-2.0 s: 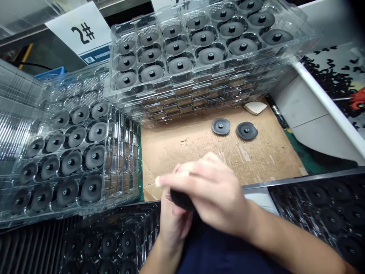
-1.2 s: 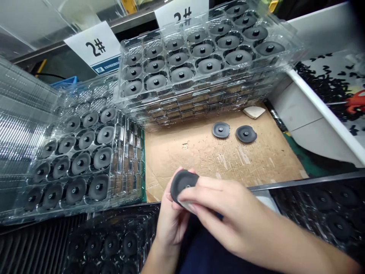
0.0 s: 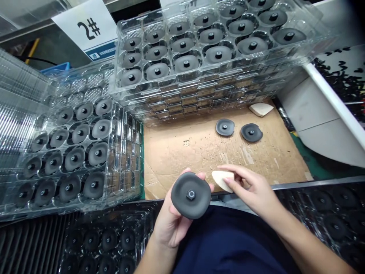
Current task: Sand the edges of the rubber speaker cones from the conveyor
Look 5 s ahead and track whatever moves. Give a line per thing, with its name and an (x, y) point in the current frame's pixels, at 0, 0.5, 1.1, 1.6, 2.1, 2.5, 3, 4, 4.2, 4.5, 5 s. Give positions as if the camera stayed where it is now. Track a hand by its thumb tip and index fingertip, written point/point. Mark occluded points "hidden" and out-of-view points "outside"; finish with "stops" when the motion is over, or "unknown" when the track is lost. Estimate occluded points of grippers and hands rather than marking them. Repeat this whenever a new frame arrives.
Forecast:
black rubber speaker cone: (191, 195) (196, 196) (193, 199) (196, 203) (199, 208) (203, 207) (205, 203) (191, 202) (191, 197) (195, 208) (189, 187)
cream wedge-shaped sanding sponge: (223, 180) (175, 205) (218, 177) (215, 170) (211, 162) (209, 156) (228, 183) (192, 194) (178, 222) (223, 164) (186, 200)
left hand: (177, 208)/(188, 174) (196, 205)/(198, 182) (185, 215)/(186, 175) (193, 197)/(193, 180) (199, 195)/(204, 179) (187, 206)/(212, 182) (189, 217)/(204, 178) (191, 220)/(182, 173) (181, 213)/(197, 188) (175, 214)/(201, 180) (187, 198)/(190, 169)
right hand: (226, 179)/(218, 171) (196, 202)/(177, 200) (216, 177)/(207, 172) (192, 200)/(172, 191) (193, 202)/(173, 214) (211, 155)/(200, 150) (226, 180)/(216, 174) (213, 196)/(186, 200) (195, 227)/(177, 227) (222, 164)/(213, 158) (212, 203)/(185, 207)

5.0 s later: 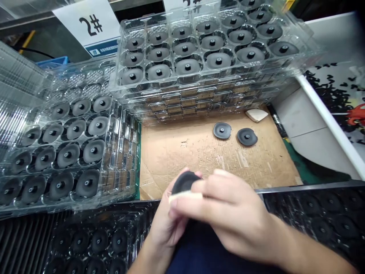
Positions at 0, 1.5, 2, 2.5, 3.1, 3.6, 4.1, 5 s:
black rubber speaker cone: (186, 187) hidden (186, 194) (193, 207) (198, 215) (197, 209) (195, 203) (186, 196)
cream wedge-shaped sanding sponge: (184, 198) hidden (196, 214) hidden hidden (195, 194) (201, 174) (181, 219)
left hand: (184, 197)/(187, 170) (185, 198)/(184, 174) (188, 207)/(180, 174) (190, 189)/(201, 203) (182, 220)/(208, 194) unknown
right hand: (209, 201)/(183, 205) (187, 194)/(170, 187) (200, 212)/(184, 217) (189, 198)/(177, 207) (209, 186)/(201, 186) (206, 213)/(187, 214) (209, 179)/(193, 180) (194, 218)/(174, 212)

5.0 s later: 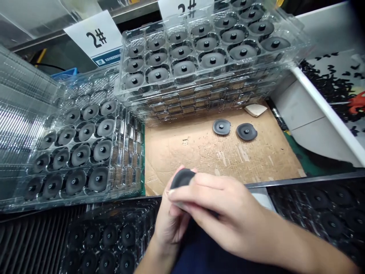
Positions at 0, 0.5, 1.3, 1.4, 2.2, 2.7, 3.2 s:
black rubber speaker cone: (184, 185) (188, 190) (194, 191) (196, 192) (183, 183) (175, 182) (185, 187)
cream wedge-shaped sanding sponge: (179, 201) (184, 175) (230, 166) (184, 175) (208, 176) (210, 185) (188, 204)
left hand: (183, 195)/(184, 171) (183, 192)/(186, 166) (194, 203)/(191, 170) (191, 202)/(189, 171) (180, 193)/(177, 165) (173, 194)/(166, 166) (193, 196)/(185, 170)
right hand: (189, 200)/(172, 196) (204, 174)/(184, 178) (226, 172)/(214, 161) (209, 179)/(193, 175) (207, 173)/(201, 172) (210, 183)/(202, 185) (186, 201)/(174, 206)

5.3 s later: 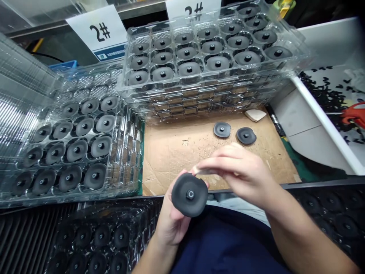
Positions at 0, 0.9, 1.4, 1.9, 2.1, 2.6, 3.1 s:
black rubber speaker cone: (190, 195) (182, 194) (191, 190) (190, 195) (189, 197) (184, 193) (200, 194)
cream wedge-shaped sanding sponge: (201, 170) (172, 179) (189, 172) (190, 163) (193, 166) stops
left hand: (180, 212)/(186, 173) (188, 198)/(185, 171) (189, 199)/(188, 169) unknown
right hand: (211, 171)/(195, 175) (181, 189)/(167, 184) (204, 184)/(188, 184) (199, 167)/(184, 167) (197, 162)/(188, 160) (209, 169)/(200, 168) (221, 176)/(212, 175)

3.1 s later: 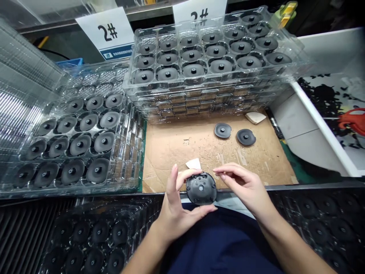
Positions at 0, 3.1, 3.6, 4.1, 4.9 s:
black rubber speaker cone: (201, 189) hidden hidden hidden (229, 23)
black rubber speaker cone: hidden hidden hidden (330, 176) (149, 187)
right hand: (221, 174)/(213, 173) (291, 47)/(282, 39) outside (295, 191)/(289, 129) (190, 162)/(186, 158)

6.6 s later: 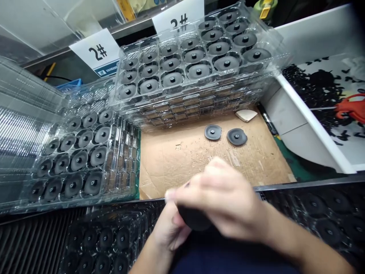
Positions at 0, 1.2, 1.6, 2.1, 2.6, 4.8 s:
black rubber speaker cone: (194, 212) (171, 205) (176, 210) (177, 207) (173, 201) (179, 201)
cream wedge-shaped sanding sponge: (170, 196) (172, 221) (185, 173) (215, 189) (174, 193) (179, 166)
left hand: (186, 211)/(196, 184) (164, 218)/(170, 182) (165, 223)/(178, 189) (156, 214)/(179, 183) (161, 215)/(173, 181) (160, 212)/(181, 177)
right hand: (193, 203)/(171, 204) (180, 222)/(164, 223) (192, 175)/(177, 176) (216, 186)/(209, 179) (194, 199)/(172, 194) (186, 173)/(173, 172)

